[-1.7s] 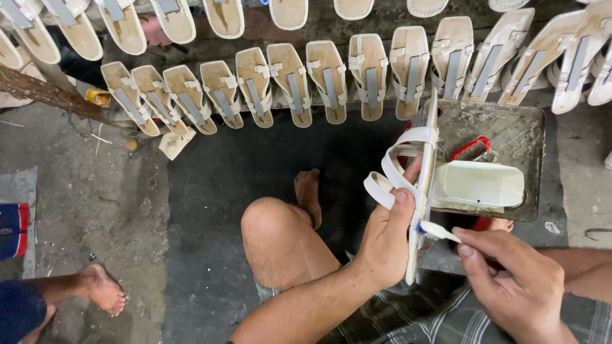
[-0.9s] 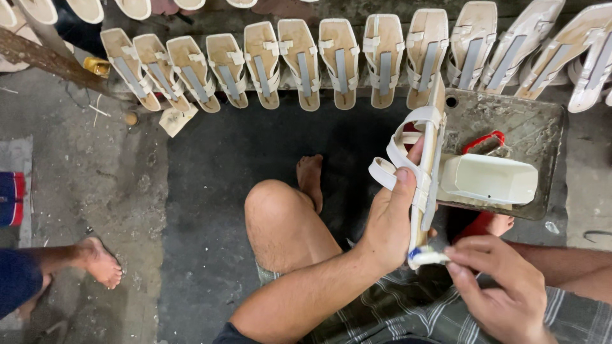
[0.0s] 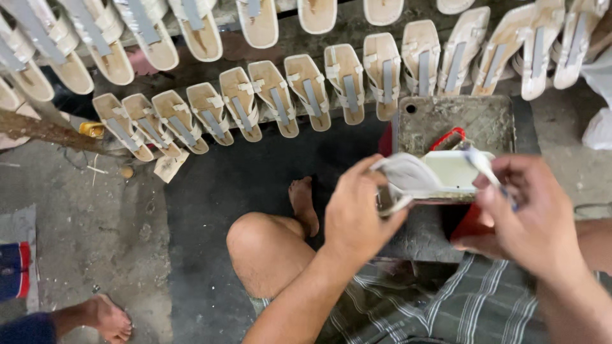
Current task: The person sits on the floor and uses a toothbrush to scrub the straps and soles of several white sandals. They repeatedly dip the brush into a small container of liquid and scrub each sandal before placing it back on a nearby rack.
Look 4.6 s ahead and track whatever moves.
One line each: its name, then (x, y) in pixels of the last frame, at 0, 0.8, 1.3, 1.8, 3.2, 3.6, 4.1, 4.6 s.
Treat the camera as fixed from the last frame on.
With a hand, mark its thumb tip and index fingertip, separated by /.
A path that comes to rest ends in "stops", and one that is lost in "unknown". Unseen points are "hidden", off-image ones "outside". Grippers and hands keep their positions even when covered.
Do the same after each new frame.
white and blue toothbrush: (491, 178) (511, 207) (458, 238) (459, 255) (461, 201) (463, 209) (473, 212) (481, 222)
white strappy sandal: (407, 180) (401, 198) (417, 211) (413, 208) (432, 236) (431, 243) (430, 249) (427, 253)
left hand: (409, 203)/(383, 177) (409, 211)/(383, 192) (415, 228)/(411, 227) (411, 217)/(409, 213) (427, 259)/(413, 195) (425, 260)/(412, 190) (421, 259)/(410, 186) (418, 256)/(412, 185)
right hand: (475, 189)/(485, 173) (512, 208)/(506, 202) (462, 250)/(456, 232) (463, 259)/(462, 244) (464, 207)/(462, 190) (466, 214)/(461, 199) (477, 217)/(477, 204) (489, 227)/(484, 211)

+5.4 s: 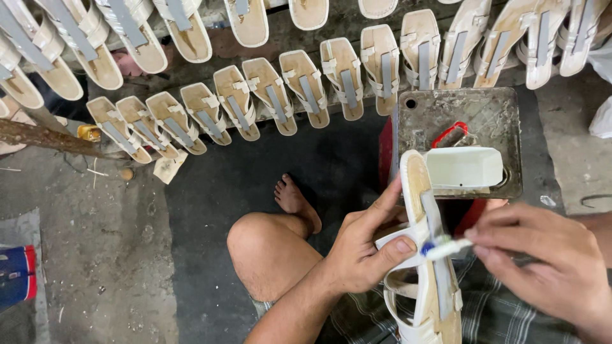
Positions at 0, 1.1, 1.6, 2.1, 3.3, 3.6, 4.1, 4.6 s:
white and blue toothbrush: (472, 243) (504, 153) (505, 222) (481, 240) (485, 267) (488, 265) (491, 279) (603, 266)
white strappy sandal: (430, 252) (426, 229) (430, 236) (431, 240) (423, 232) (424, 233) (423, 234) (389, 248)
left hand: (413, 244)/(402, 173) (398, 198)/(407, 202) (401, 206)/(415, 205) (411, 214)/(422, 212) (405, 212)/(415, 204) (404, 210)/(415, 204) (402, 207)/(414, 206) (388, 192)/(411, 203)
right hand: (482, 248)/(479, 232) (478, 165)/(472, 156) (514, 224)/(506, 210) (484, 244)/(478, 227) (487, 271)/(485, 256) (492, 271)/(491, 255) (496, 280)/(487, 264) (513, 272)/(532, 242)

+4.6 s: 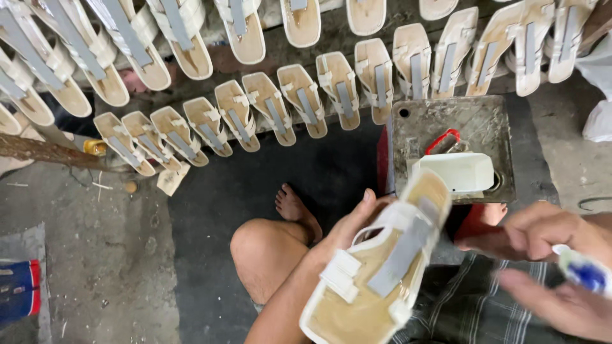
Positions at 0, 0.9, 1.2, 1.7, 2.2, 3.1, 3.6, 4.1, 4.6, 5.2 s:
white and blue toothbrush: (585, 271) hidden hidden hidden hidden (499, 204) (494, 187) (522, 172) (467, 238) (460, 232)
white strappy sandal: hidden hidden hidden hidden hidden (395, 185) (371, 180) (369, 171) (404, 185) (404, 189)
left hand: (379, 205)/(402, 215) (400, 188)/(420, 194) (406, 178)/(421, 185) (401, 179)/(420, 185) (405, 180)/(419, 186) (323, 242)/(317, 147) (371, 209)/(335, 149) (390, 206)/(349, 168) (421, 238)/(407, 227) (424, 245)/(413, 233)
right hand: (503, 280)/(518, 250) outside (463, 154)/(487, 146) (462, 182)/(480, 181) (459, 161)/(478, 161) (480, 196)/(482, 192) (486, 198)/(499, 190) (492, 185)/(484, 171) (471, 248)/(468, 229) (460, 244)/(464, 227)

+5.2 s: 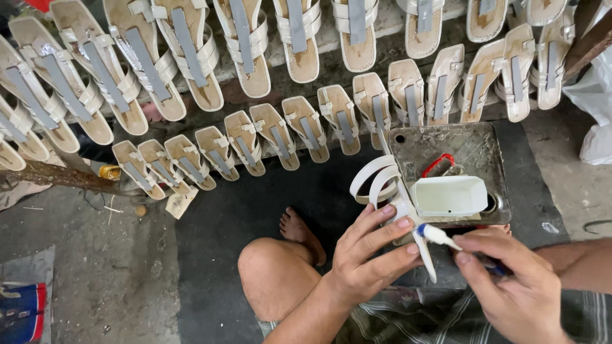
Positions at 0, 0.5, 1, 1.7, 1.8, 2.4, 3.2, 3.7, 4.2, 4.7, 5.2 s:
white and blue toothbrush: (461, 248) (453, 262) (452, 262) (470, 254) (459, 232) (447, 235) (450, 266) (456, 257) (497, 197) (454, 251) (450, 242)
white strappy sandal: (404, 205) (409, 223) (415, 240) (409, 253) (403, 269) (409, 276) (405, 281) (397, 277) (394, 252) (409, 269) (413, 267)
left hand: (425, 261)/(413, 248) (427, 271)/(406, 235) (423, 280)/(396, 223) (384, 240)/(382, 192) (363, 208)/(389, 197) (391, 262)/(407, 199) (384, 250)/(406, 200) (347, 214)/(403, 217) (349, 198)/(395, 202) (390, 236)/(391, 195) (391, 233)/(390, 193)
right hand: (462, 260)/(464, 243) (458, 270)/(456, 253) (455, 271)/(457, 254) (470, 262)/(467, 244) (466, 245)/(461, 228) (453, 243)/(452, 230) (455, 272)/(454, 260) (460, 256)/(458, 244) (470, 205)/(463, 197) (461, 255)/(455, 241) (456, 253)/(454, 241)

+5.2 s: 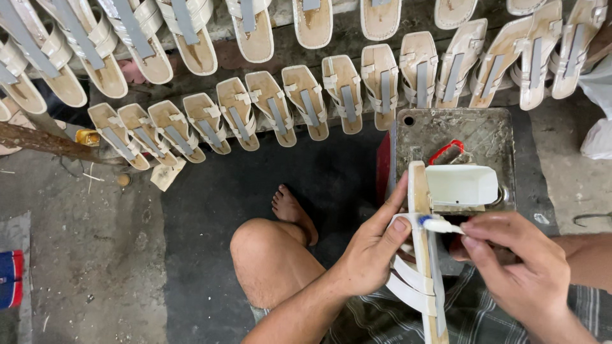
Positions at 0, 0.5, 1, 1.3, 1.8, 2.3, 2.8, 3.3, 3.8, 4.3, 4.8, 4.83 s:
white and blue toothbrush: (464, 231) (466, 235) (468, 258) (466, 261) (459, 231) (446, 212) (500, 239) (456, 224) (513, 180) (468, 231) (437, 248) (440, 246)
white strappy sandal: (425, 256) (426, 257) (417, 248) (417, 250) (421, 253) (404, 255) (399, 175) (373, 173) (369, 180) (401, 196) stops
left hand: (405, 220)/(403, 176) (406, 224)/(404, 178) (392, 218)/(391, 169) (391, 219)/(391, 171) (393, 224)/(392, 175) (369, 213)/(387, 175) (329, 180)/(353, 166) (340, 182)/(396, 180) (341, 179)/(383, 178) (369, 196)/(415, 205) (375, 201)/(393, 172) (377, 201)/(393, 171)
right hand: (469, 243)/(468, 231) (474, 240)/(474, 230) (471, 267)/(471, 255) (471, 266)/(466, 252) (472, 245)/(467, 231) (457, 236)/(455, 223) (447, 254)/(440, 239) (439, 235)/(432, 223) (484, 189)/(473, 178) (473, 236)/(467, 220) (443, 248)/(441, 237) (445, 246)/(443, 234)

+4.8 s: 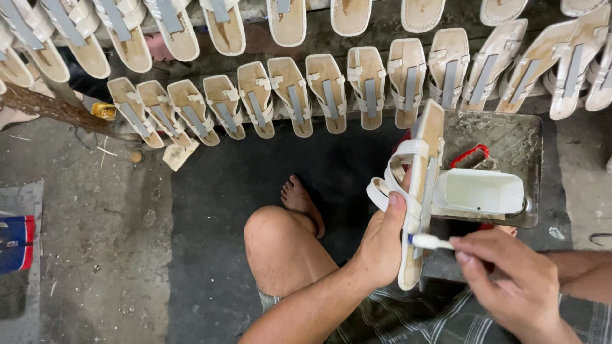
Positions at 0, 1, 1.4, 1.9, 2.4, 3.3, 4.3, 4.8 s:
white and blue toothbrush: (455, 247) (455, 246) (460, 244) (454, 269) (453, 279) (509, 226) (511, 240) (482, 283)
white strappy sandal: (418, 195) (414, 193) (415, 192) (415, 191) (409, 191) (423, 212) (419, 228) (444, 239)
left hand: (395, 196)/(412, 167) (397, 192)/(415, 162) (401, 193)/(416, 163) (395, 188)/(413, 164) (385, 187)/(413, 180) (423, 241)/(396, 208) (415, 242)/(408, 233) (437, 263)/(437, 258)
right hand: (461, 248)/(460, 235) (462, 249)/(462, 236) (464, 248)/(468, 236) (453, 268)/(456, 259) (450, 284)/(452, 270) (489, 234)/(506, 209) (516, 249)/(509, 232) (482, 287)/(480, 270)

